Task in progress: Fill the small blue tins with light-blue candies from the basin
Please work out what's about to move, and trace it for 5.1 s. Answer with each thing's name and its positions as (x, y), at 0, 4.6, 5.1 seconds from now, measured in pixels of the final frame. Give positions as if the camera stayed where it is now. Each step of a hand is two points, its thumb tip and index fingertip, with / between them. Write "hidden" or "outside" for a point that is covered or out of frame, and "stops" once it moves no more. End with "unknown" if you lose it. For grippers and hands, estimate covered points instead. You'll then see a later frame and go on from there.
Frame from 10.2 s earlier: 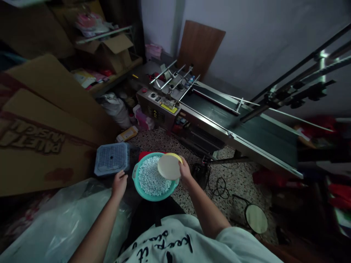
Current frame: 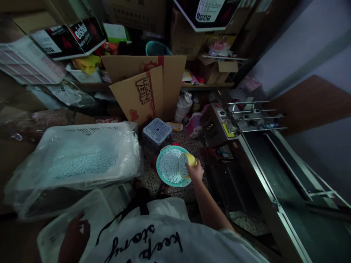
yellow plastic scoop bowl: (189, 163) (197, 171) (161, 167)
right hand: (188, 161)/(194, 160) (204, 170)/(202, 170) (170, 163)/(169, 159)

